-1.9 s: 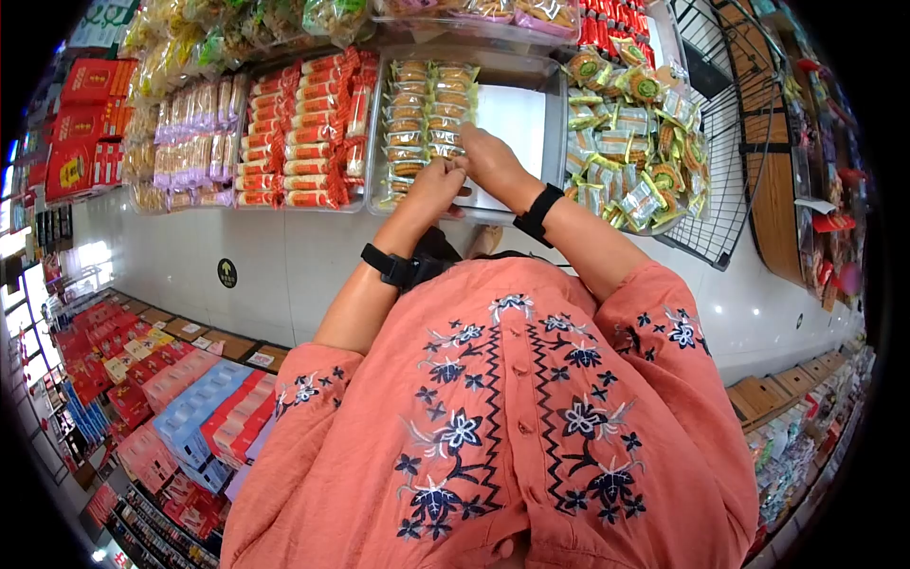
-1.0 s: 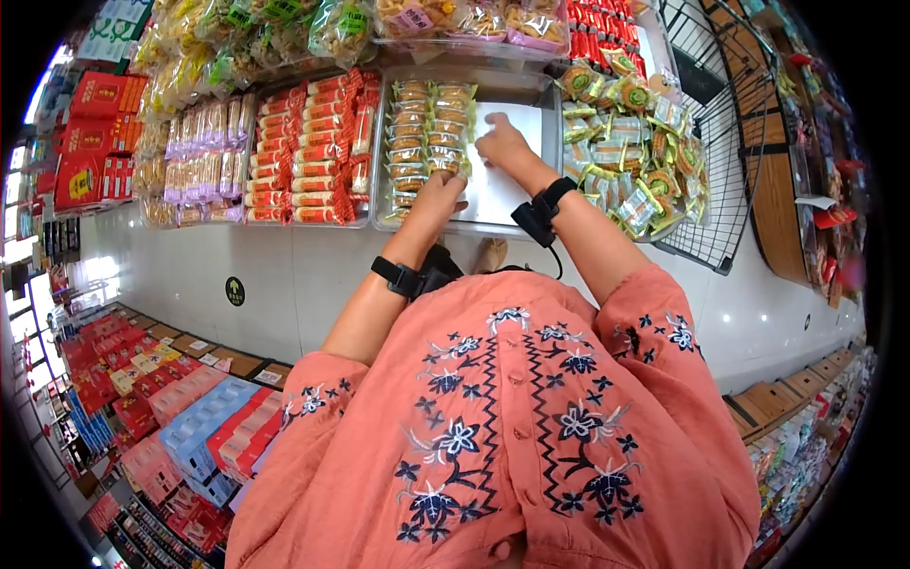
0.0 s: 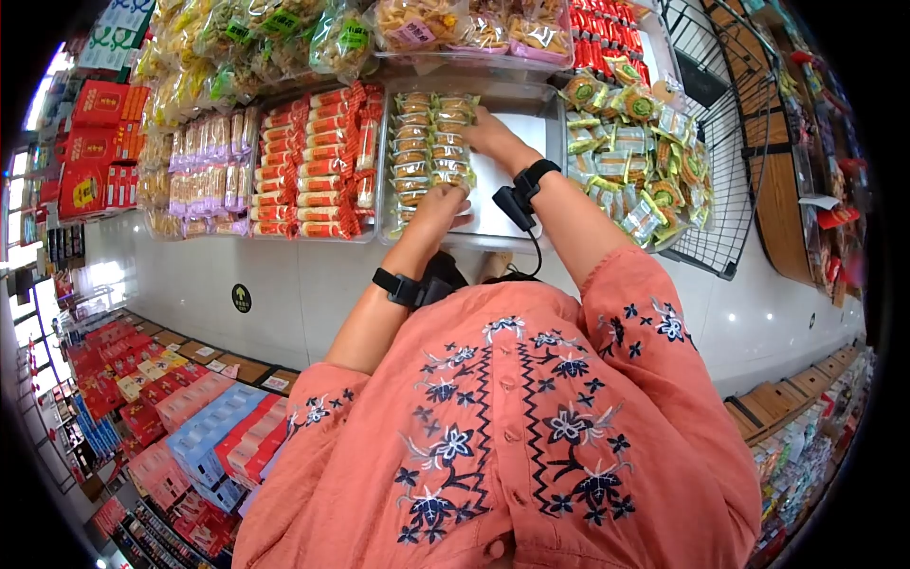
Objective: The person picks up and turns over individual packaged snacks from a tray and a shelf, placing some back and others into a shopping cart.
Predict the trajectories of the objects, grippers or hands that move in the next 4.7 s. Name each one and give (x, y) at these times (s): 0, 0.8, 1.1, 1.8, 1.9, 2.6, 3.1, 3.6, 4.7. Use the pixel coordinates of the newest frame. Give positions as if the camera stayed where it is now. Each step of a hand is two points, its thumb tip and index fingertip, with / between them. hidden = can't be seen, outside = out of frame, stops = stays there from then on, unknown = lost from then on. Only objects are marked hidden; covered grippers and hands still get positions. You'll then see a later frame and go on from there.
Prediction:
green-edged wrapped pastry: (614, 168) (614, 168) (612, 167) (606, 164) (608, 162) (521, 177) (465, 208) (465, 208) (454, 201)
left hand: (465, 184)/(469, 191) (468, 186)/(468, 192) (469, 189)/(469, 195) (474, 195)/(473, 200) (474, 197)/(474, 203) (461, 194)/(464, 164) (447, 212)/(450, 203) (421, 198)/(426, 194) (446, 210)/(442, 191)
right hand: (450, 129)/(450, 111) (508, 146)/(509, 129) (621, 161)/(625, 154) (624, 168)/(635, 169) (624, 168)/(636, 170) (539, 193)/(540, 192) (477, 211)/(475, 207) (478, 202)/(479, 204) (485, 208)/(488, 193)

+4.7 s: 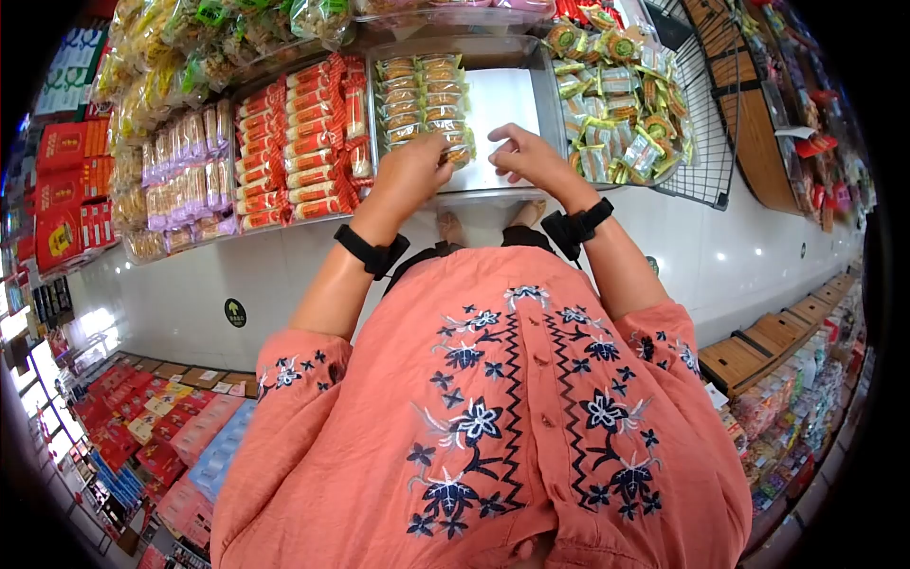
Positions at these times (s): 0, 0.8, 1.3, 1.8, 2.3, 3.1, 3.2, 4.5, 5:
green-edged wrapped pastry: (597, 135) (597, 135) (597, 135) (597, 135) (597, 135) (599, 147) (601, 140) (475, 133) (462, 171)
left hand: (451, 163)/(444, 145) (456, 159)/(456, 143) (445, 156)/(451, 138) (454, 161)/(453, 141) (452, 162)/(443, 144) (462, 157)/(456, 142) (463, 156)/(456, 142) (450, 117)/(447, 108) (441, 157)/(434, 140)
right hand: (490, 157)/(489, 144) (483, 162)/(481, 153) (503, 155)/(499, 148) (610, 161)/(618, 158) (597, 162)/(611, 157) (610, 145)/(625, 136) (616, 140)/(627, 129) (496, 128)/(499, 136) (483, 176)/(486, 166)

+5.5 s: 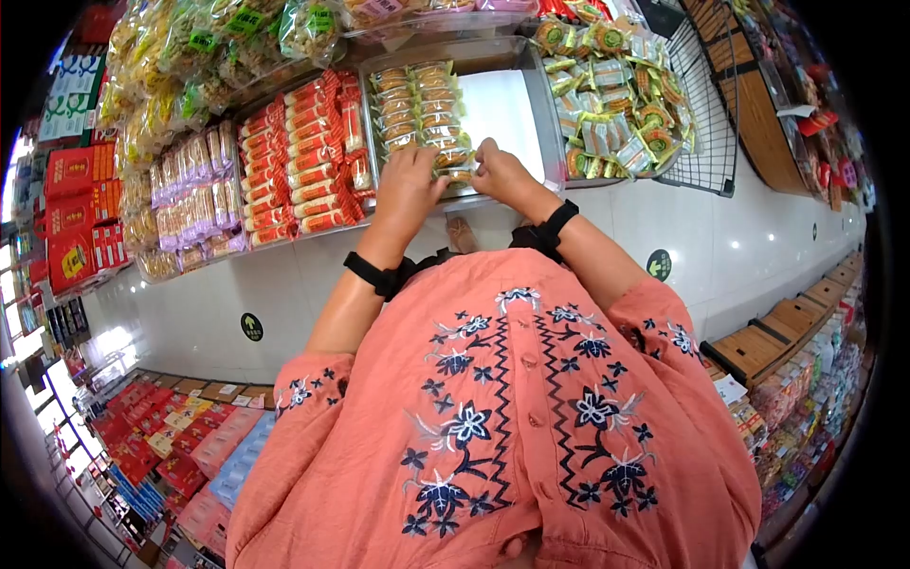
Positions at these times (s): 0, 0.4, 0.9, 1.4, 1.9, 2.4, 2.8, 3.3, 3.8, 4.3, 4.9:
green-edged wrapped pastry: (634, 154) (634, 154) (634, 154) (636, 155) (636, 155) (588, 142) (498, 145) (482, 150) (464, 186) stops
left hand: (444, 178)/(436, 150) (445, 185)/(443, 155) (447, 179)/(444, 154) (452, 181)/(446, 153) (451, 177)/(432, 145) (502, 177)/(496, 138) (492, 157)/(491, 140) (476, 156)/(475, 145) (443, 167)/(433, 150) (448, 187)/(446, 173) (446, 189)/(441, 186)
right hand: (472, 178)/(482, 159) (464, 177)/(470, 156) (473, 172)/(477, 152) (646, 156)/(657, 155) (631, 155)/(651, 157) (605, 132)/(597, 124) (537, 133)/(528, 157) (501, 153)/(497, 148) (484, 185)/(483, 173) (477, 189)/(479, 183) (473, 185)/(471, 174)

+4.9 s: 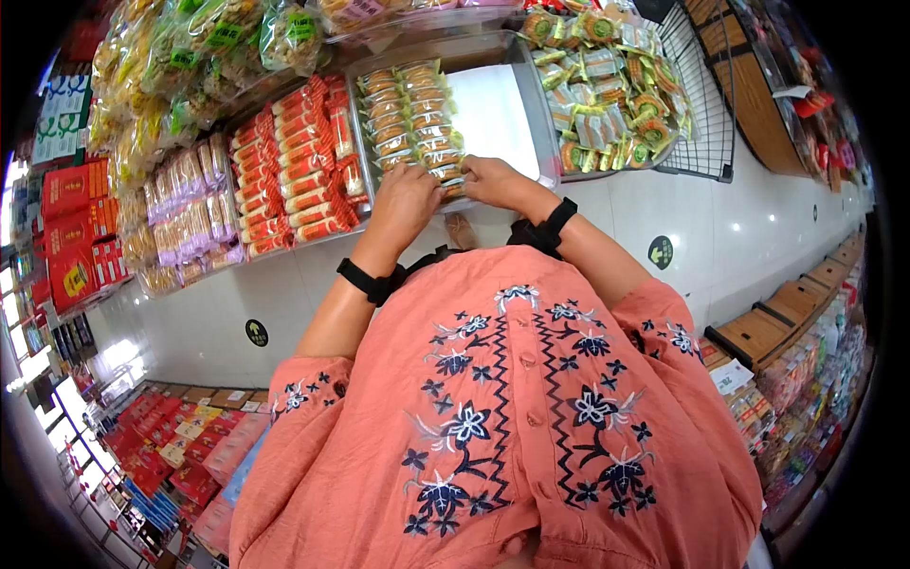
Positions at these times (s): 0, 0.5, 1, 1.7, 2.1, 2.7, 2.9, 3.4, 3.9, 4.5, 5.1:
green-edged wrapped pastry: (589, 131) (589, 131) (589, 131) (589, 131) (589, 131) (588, 128) (588, 127) (537, 125) (464, 138) (497, 169) (480, 189)
left hand: (439, 191)/(433, 188) (444, 195)/(441, 174) (441, 193)/(441, 168) (445, 192)/(444, 165) (444, 196)/(445, 167) (444, 195)/(443, 167) (445, 199)/(445, 167) (488, 175)/(481, 125) (461, 147)/(460, 137) (448, 189)/(441, 173) (447, 184)/(444, 165)
right hand: (466, 185)/(464, 174) (465, 193)/(473, 179) (461, 188)/(459, 170) (472, 178)/(479, 168) (610, 125)/(618, 122) (597, 121)/(608, 112) (599, 120)/(609, 119) (566, 106)/(563, 115) (490, 139)/(487, 130) (511, 170)/(500, 152) (501, 188)/(492, 175)

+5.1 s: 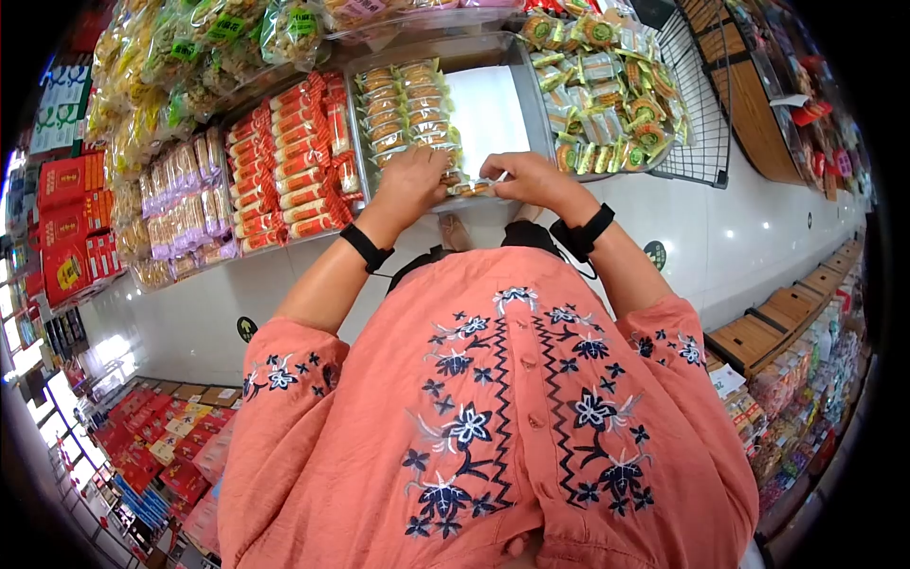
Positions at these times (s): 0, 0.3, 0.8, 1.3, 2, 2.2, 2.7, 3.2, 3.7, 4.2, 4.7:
green-edged wrapped pastry: (475, 188) (459, 190) (451, 193) (447, 196) stops
left hand: (442, 183)/(440, 164) (438, 187)/(436, 167) (433, 187)/(432, 168) (433, 191)/(433, 173) (434, 187)/(433, 174) (433, 188)/(432, 174) (420, 194)/(414, 178) (429, 180)/(417, 144) (437, 181)/(422, 144) (377, 191)/(364, 170) (357, 120)/(363, 96)
right hand: (496, 188)/(487, 175) (477, 191)/(476, 180) (466, 192)/(475, 188) (465, 195)/(469, 194) (455, 189)/(457, 175) (469, 163)/(469, 155) (436, 153)/(432, 138) (452, 116)/(462, 93) (433, 94)/(441, 71) (427, 89)/(423, 62) (506, 157)/(499, 145)

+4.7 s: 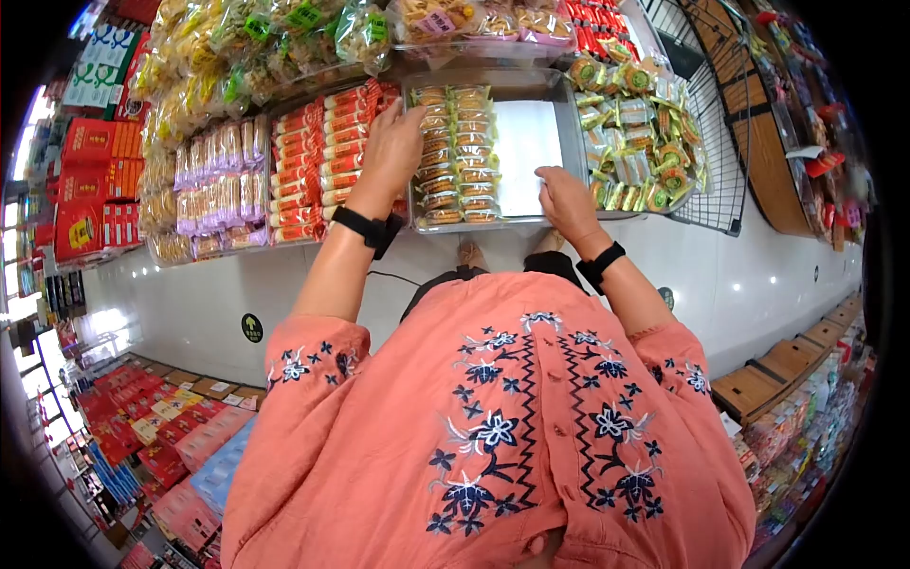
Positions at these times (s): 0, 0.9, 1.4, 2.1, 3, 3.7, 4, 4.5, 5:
left hand: (413, 130)/(422, 109) (421, 147)/(433, 135) (420, 150)/(429, 139) (428, 174)/(434, 161) (466, 217)/(478, 197) (483, 203)/(491, 185) (478, 170)/(485, 151) (476, 151)/(481, 130) (479, 139)/(480, 118)

